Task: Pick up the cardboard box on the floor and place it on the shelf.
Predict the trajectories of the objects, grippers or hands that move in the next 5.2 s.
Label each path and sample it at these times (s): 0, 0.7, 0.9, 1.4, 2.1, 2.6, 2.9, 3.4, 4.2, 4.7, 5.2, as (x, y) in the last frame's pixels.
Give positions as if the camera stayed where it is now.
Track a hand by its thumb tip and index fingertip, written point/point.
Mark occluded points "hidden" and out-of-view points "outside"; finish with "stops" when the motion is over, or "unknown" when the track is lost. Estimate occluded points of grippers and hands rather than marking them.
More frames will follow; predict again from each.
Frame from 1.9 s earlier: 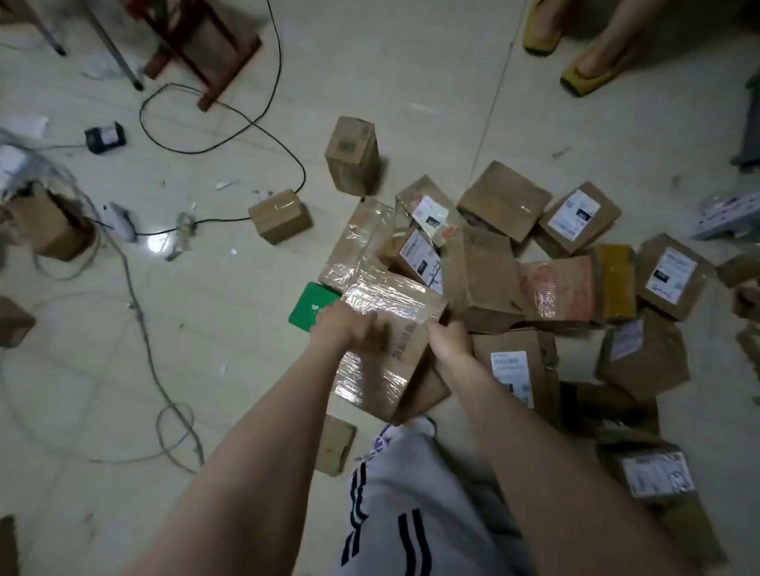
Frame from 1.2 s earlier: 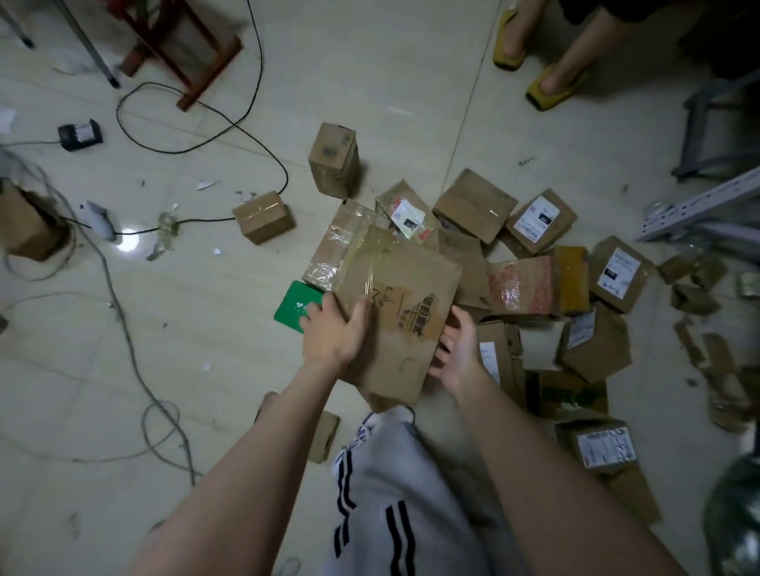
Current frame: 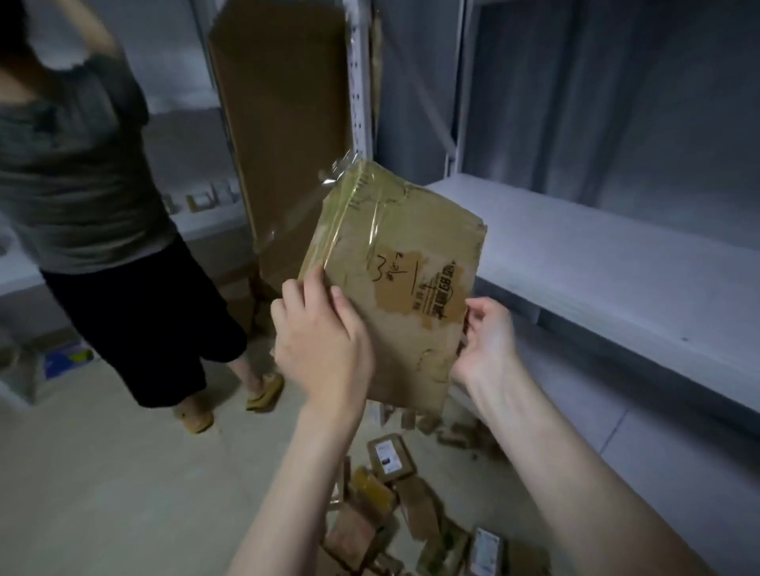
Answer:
large taped cardboard box: (394, 285) outside outside hidden outside outside outside outside outside outside outside
left hand: (329, 289)/(317, 269) outside outside outside outside outside outside outside outside outside outside
right hand: (460, 302)/(448, 296) outside outside unknown

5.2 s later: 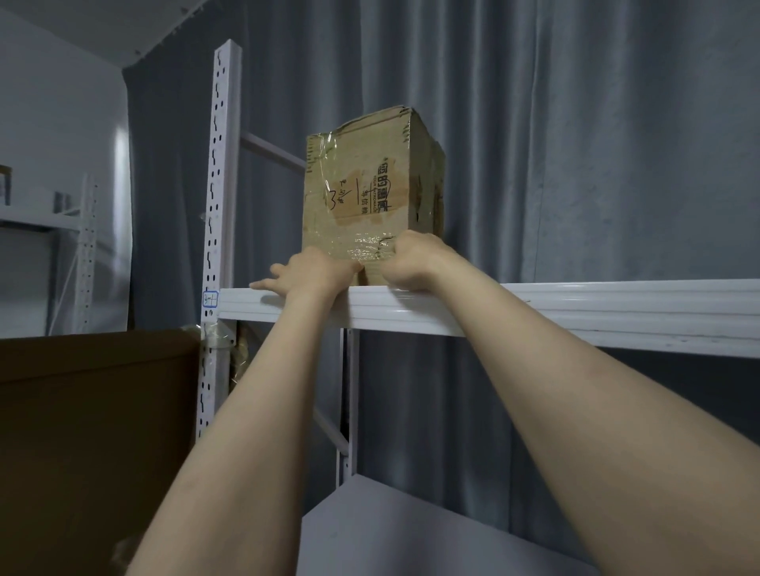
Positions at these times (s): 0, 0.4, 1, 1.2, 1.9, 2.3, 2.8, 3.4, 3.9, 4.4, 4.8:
left hand: (358, 263)/(311, 267) (351, 259)/(323, 266) (344, 250)/(317, 255) (348, 265)/(319, 267) outside outside unknown
right hand: (387, 265)/(396, 271) (392, 267)/(398, 269) (388, 258)/(397, 266) (363, 274)/(367, 277) outside outside unknown

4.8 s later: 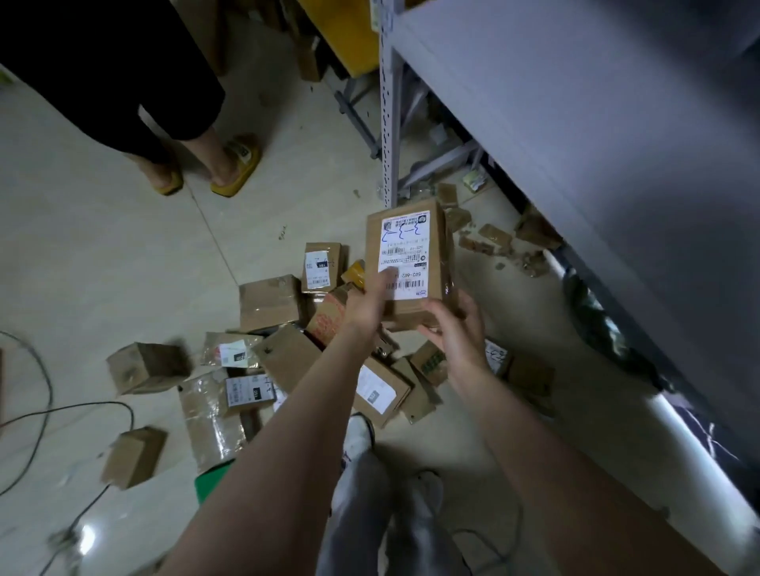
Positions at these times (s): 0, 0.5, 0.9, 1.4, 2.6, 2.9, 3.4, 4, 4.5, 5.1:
cardboard box with white label and blue handwriting: (407, 264) (696, 266) hidden hidden hidden outside outside outside outside outside
left hand: (397, 266)/(385, 292) (524, 329)/(469, 310) unknown
right hand: (423, 300)/(444, 288) (673, 473)/(605, 349) outside unknown

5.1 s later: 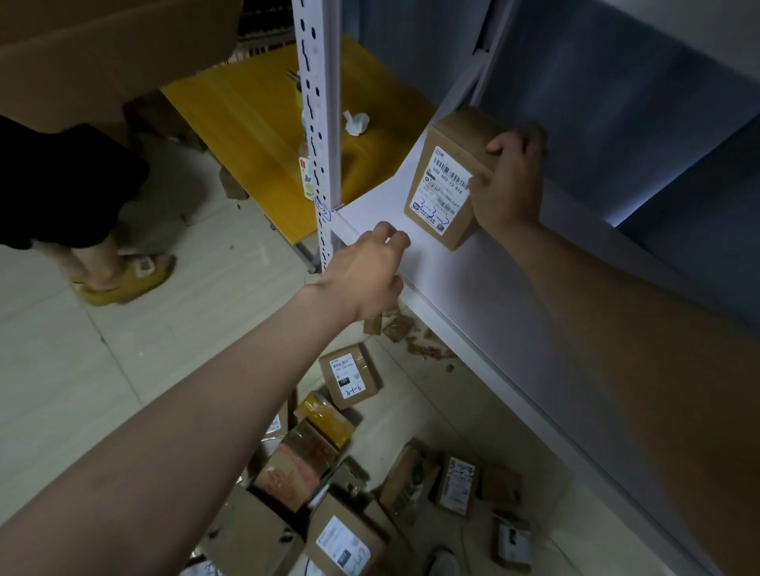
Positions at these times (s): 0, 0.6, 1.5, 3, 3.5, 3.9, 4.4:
cardboard box with red print: (297, 466) (297, 466) (297, 466) (318, 438) outside outside hidden
left hand: (396, 271)/(405, 232) (352, 353)/(356, 315) (273, 534)/(227, 528) (347, 470)/(271, 432) outside unknown
right hand: (477, 177)/(490, 148) (408, 278)/(414, 247) (301, 485)/(295, 445) (357, 438)/(359, 436) (486, 497)/(426, 513) outside unknown

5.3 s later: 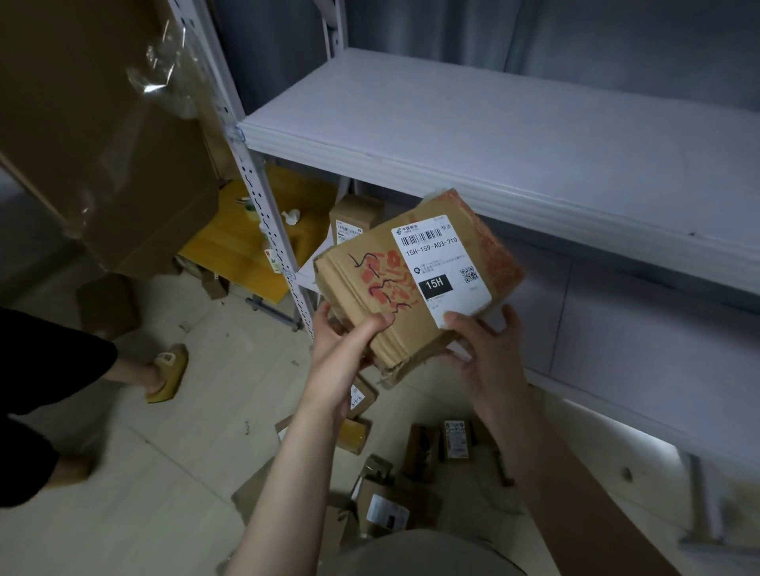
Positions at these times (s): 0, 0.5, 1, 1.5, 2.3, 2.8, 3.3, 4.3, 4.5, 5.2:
cardboard box with red print: (416, 283) (391, 316) (408, 368) (410, 384) (427, 295) (420, 274) (411, 256) (388, 249) stops
left hand: (396, 318)/(342, 291) (389, 328)/(292, 284) (382, 377)/(326, 278) (389, 398)/(362, 284) (387, 315)/(365, 259) (360, 281)/(354, 245) (352, 269)/(350, 230) (390, 342)/(390, 306) (419, 371)/(417, 341) (474, 465)/(465, 446)
right hand: (435, 318)/(480, 297) (466, 328)/(522, 297) (412, 352)/(416, 272) (418, 371)/(393, 287) (438, 304)/(467, 262) (422, 276)/(448, 250) (406, 251)/(433, 227) (446, 285)/(452, 272) (465, 329)/(464, 320) (539, 466)/(540, 460)

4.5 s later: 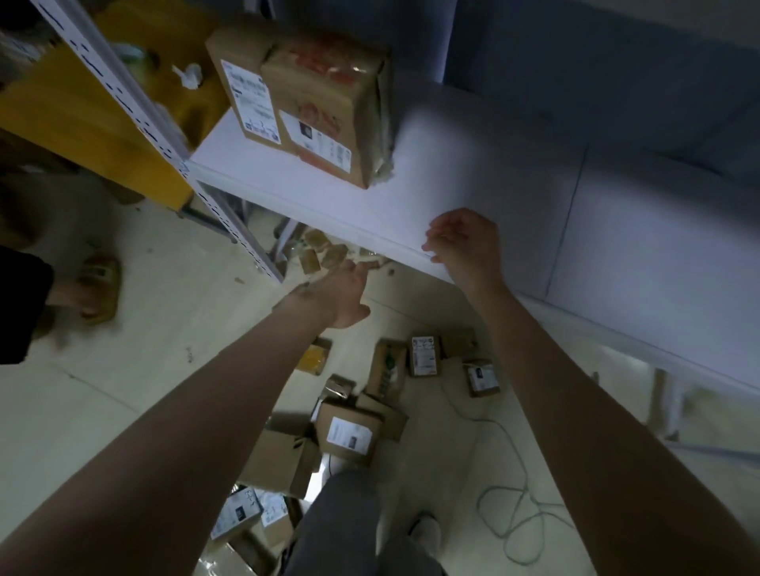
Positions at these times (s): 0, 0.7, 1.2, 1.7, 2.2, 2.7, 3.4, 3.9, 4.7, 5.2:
small cardboard box marked 3-2-1: (481, 378) (481, 378) (481, 378) (478, 376) (481, 397) (499, 397) (607, 479) (527, 369) outside hidden
left hand: (365, 306)/(364, 261) (439, 404)/(430, 381) (460, 388)/(448, 372) (440, 360)/(433, 347) (455, 379)/(450, 374) (503, 375)/(468, 385) (561, 460)/(524, 437) (507, 424)/(398, 263) unknown
right hand: (432, 244)/(430, 230) (515, 400)/(517, 393) (496, 399)/(517, 401) (468, 389)/(495, 378) (471, 403)/(501, 402) (512, 423)/(509, 400) outside/(686, 451) (679, 522)/(679, 318) unknown

